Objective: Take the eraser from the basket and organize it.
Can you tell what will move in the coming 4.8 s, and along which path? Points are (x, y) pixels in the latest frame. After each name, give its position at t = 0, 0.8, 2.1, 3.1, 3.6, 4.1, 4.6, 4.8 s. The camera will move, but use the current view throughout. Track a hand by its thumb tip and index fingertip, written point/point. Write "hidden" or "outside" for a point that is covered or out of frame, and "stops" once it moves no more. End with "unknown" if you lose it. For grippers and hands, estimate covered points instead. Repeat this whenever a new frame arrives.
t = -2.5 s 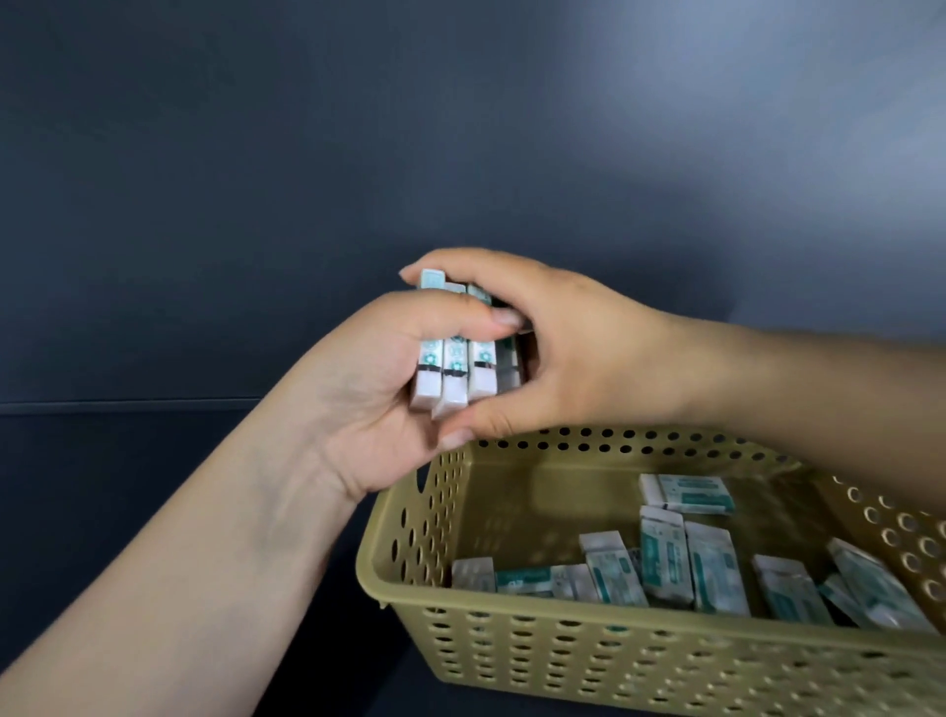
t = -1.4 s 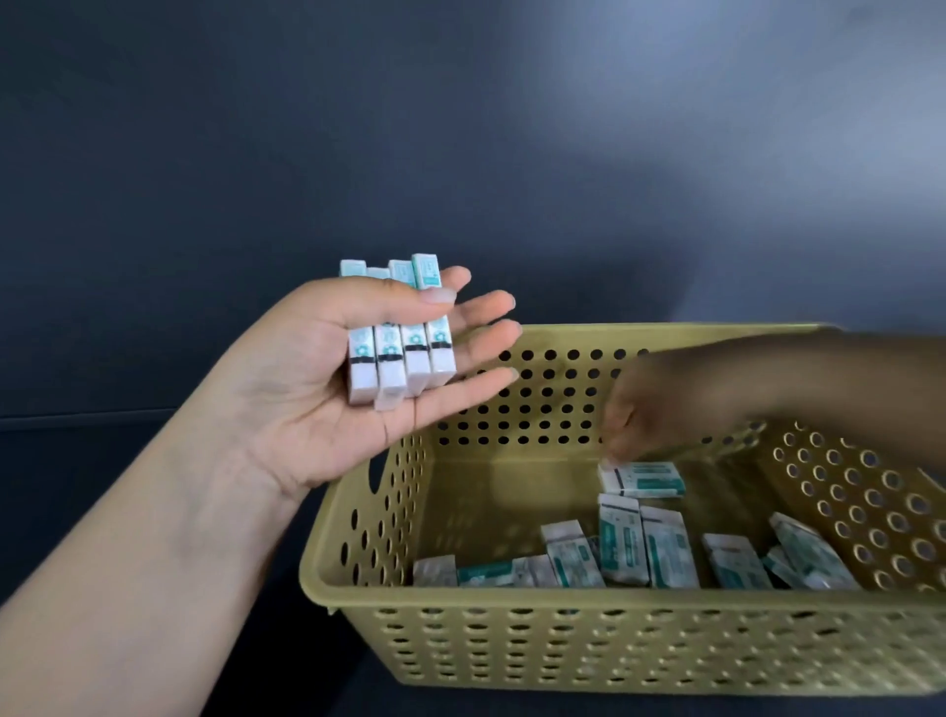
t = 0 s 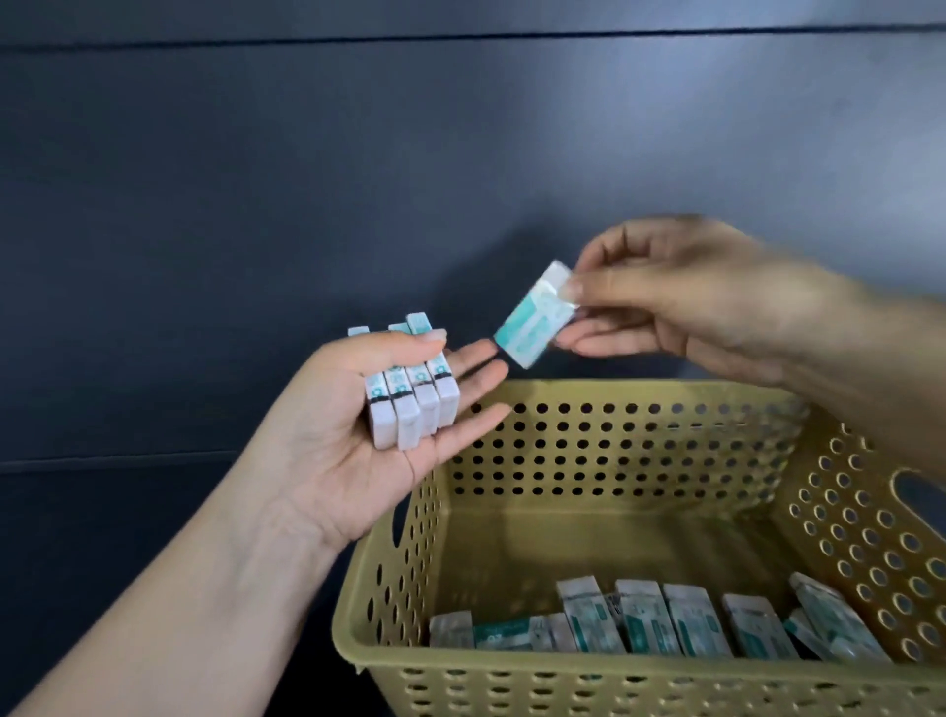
bunch of white and teal erasers: (405, 387) (402, 389) (394, 384) (387, 375) (379, 376) (385, 385) stops
white and teal eraser: (535, 315) (452, 368) (433, 369) (425, 343) (415, 348) (426, 356) stops
white and teal eraser: (451, 630) (451, 630) (461, 596) (435, 328) (428, 333) (439, 343) stops
white and teal eraser: (522, 634) (522, 634) (522, 634) (522, 634) (522, 634) (522, 634) (525, 617) (516, 563)
left hand: (452, 353)/(463, 330) (454, 342)/(495, 339) (434, 341)/(447, 351) (434, 337)/(454, 313) (434, 341)/(440, 312) (436, 347)/(441, 318) (434, 345)/(457, 351) (431, 341)/(452, 350)
right hand: (552, 291)/(565, 280) (439, 410)/(421, 326) (434, 552)/(438, 557) (450, 355)/(414, 299) (510, 302)/(474, 326) (486, 620)/(467, 612) (502, 597)/(492, 585) (490, 567)/(492, 547)

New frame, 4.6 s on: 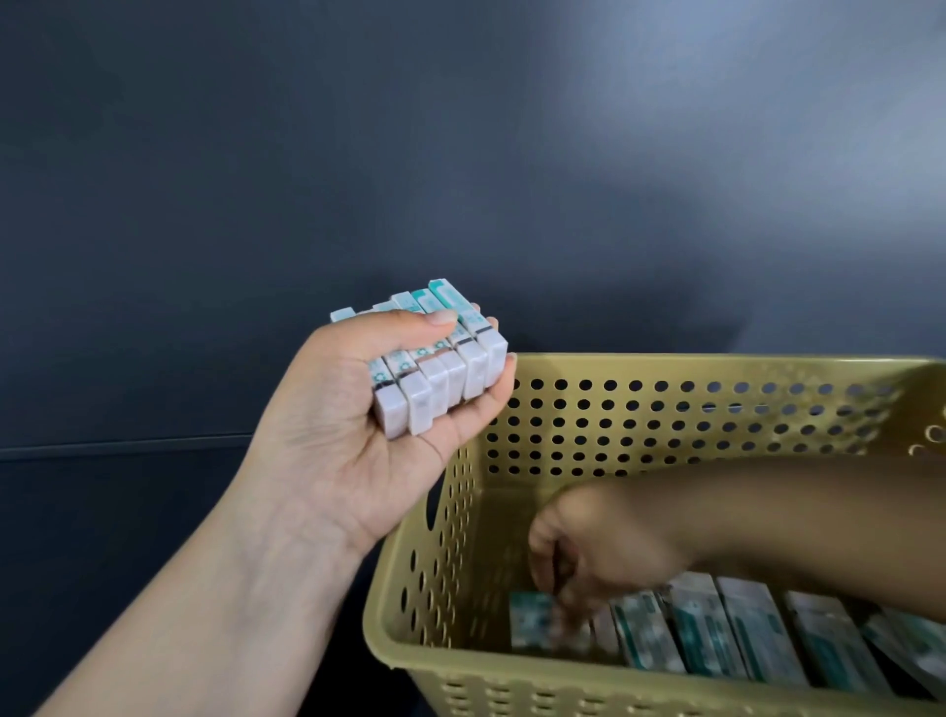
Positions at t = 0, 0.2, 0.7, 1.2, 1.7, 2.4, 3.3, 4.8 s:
bunch of white and teal erasers: (404, 370) (404, 370) (405, 370) (416, 368) (418, 367) (414, 369) (417, 371) (426, 368)
white and teal eraser: (470, 322) (467, 324) (466, 321) (489, 310) (483, 318) (486, 328) (485, 331) (481, 337)
white and teal eraser: (562, 622) (550, 562) (534, 488) (568, 311) (511, 311) (509, 316) (507, 318) (507, 328)
white and teal eraser: (646, 631) (646, 631) (646, 631) (646, 631) (646, 631) (646, 631) (567, 549) (313, 348)
left hand: (457, 324)/(486, 331) (453, 320)/(480, 330) (461, 329)/(469, 295) (479, 337)/(497, 302) (471, 312)/(526, 290) (439, 276)/(488, 294) (441, 279)/(489, 291) (343, 264)/(479, 303)
right hand: (533, 596)/(521, 580) (520, 562)/(520, 539) (518, 478)/(504, 466) (539, 288)/(531, 270) (509, 375)/(452, 308) (611, 552)/(621, 537) (558, 576)/(526, 503) (275, 301)/(289, 303)

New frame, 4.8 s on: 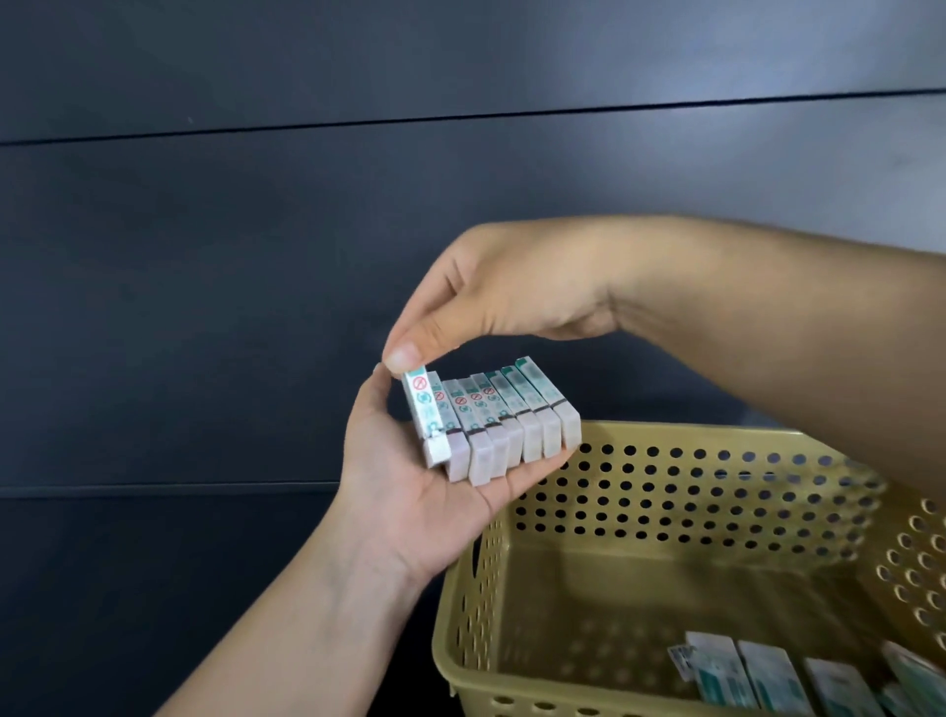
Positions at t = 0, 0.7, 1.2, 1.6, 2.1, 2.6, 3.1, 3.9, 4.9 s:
bunch of white and teal erasers: (475, 427) (482, 429) (528, 441) (756, 499) hidden hidden hidden outside outside
white and teal eraser: (513, 412) (521, 411) (590, 428) (944, 505) hidden hidden hidden hidden hidden
white and teal eraser: (532, 407) (542, 404) (613, 419) outside hidden hidden hidden hidden hidden
white and teal eraser: (550, 399) (564, 398) (635, 408) outside hidden hidden hidden hidden hidden
white and teal eraser: (426, 415) (431, 434) (521, 458) hidden hidden hidden hidden hidden hidden
left hand: (411, 339)/(520, 373) (378, 322)/(528, 357) (499, 312)/(612, 374) (763, 330)/(942, 397) unknown
right hand: (372, 372)/(376, 372) (397, 384)/(401, 386) (651, 374)/(565, 405) (921, 640)/(820, 459) unknown

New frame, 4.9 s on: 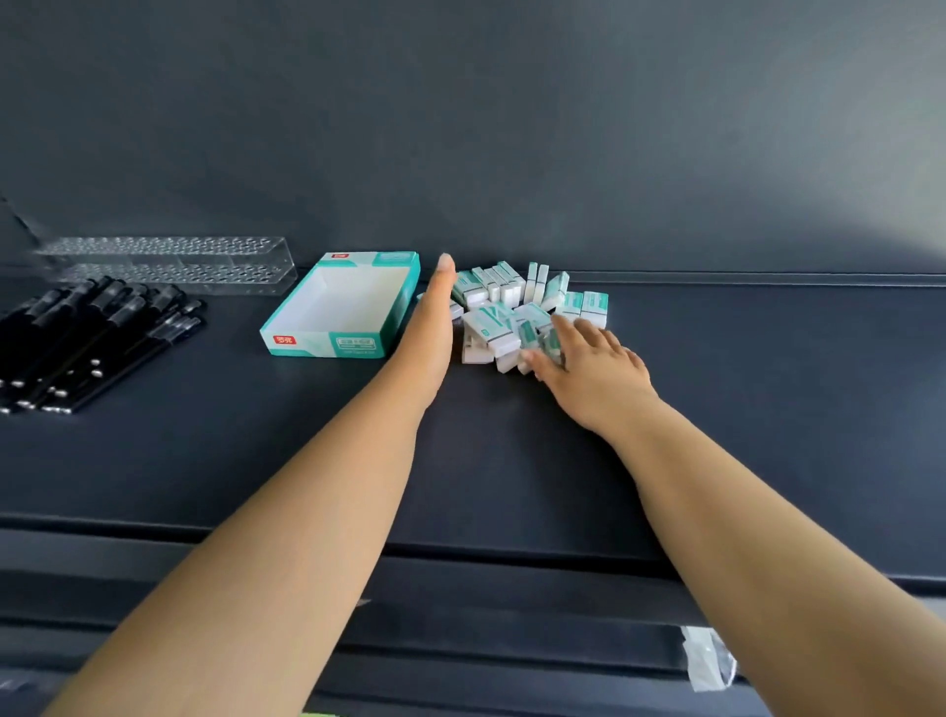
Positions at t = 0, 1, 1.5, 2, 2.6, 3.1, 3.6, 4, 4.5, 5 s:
right hand: (527, 346)/(551, 307) outside outside outside outside outside outside outside outside outside

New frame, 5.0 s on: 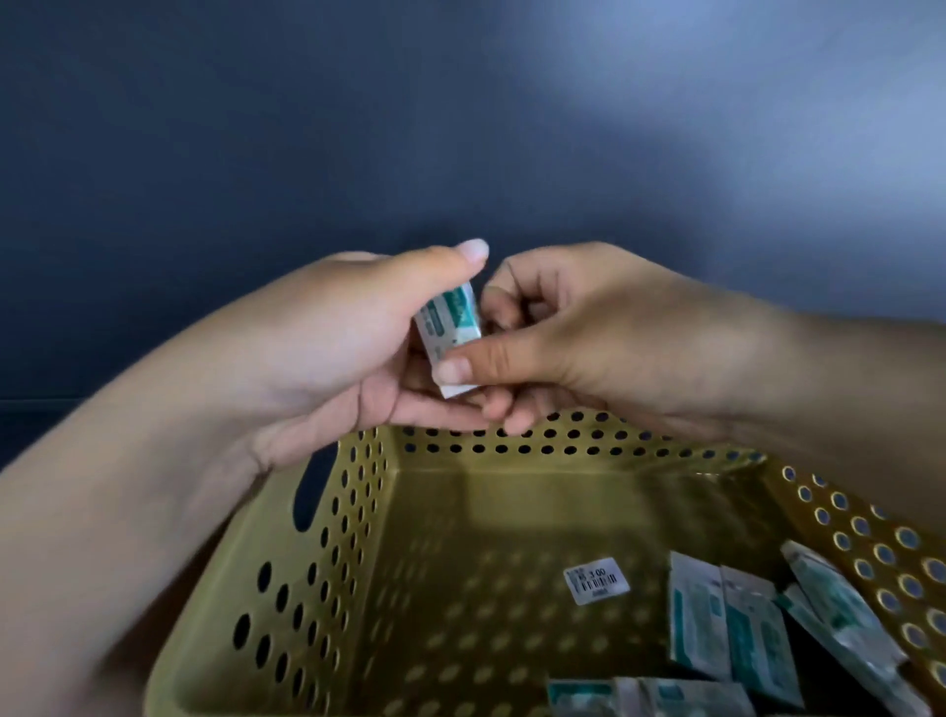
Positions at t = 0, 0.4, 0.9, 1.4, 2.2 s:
white and teal eraser: (451, 337) (388, 314) (421, 348) (426, 349) (393, 303)
white and teal eraser: (683, 699) (683, 699) (683, 699) (627, 657) (475, 259)
left hand: (498, 245)/(517, 335) (477, 231)/(419, 256) (528, 299)/(500, 326) (536, 303)/(502, 333) (462, 226)/(501, 284)
right hand: (426, 385)/(491, 341) (534, 578)/(553, 543) (581, 656)/(583, 624) (588, 638)/(604, 623) (453, 296)/(491, 257)

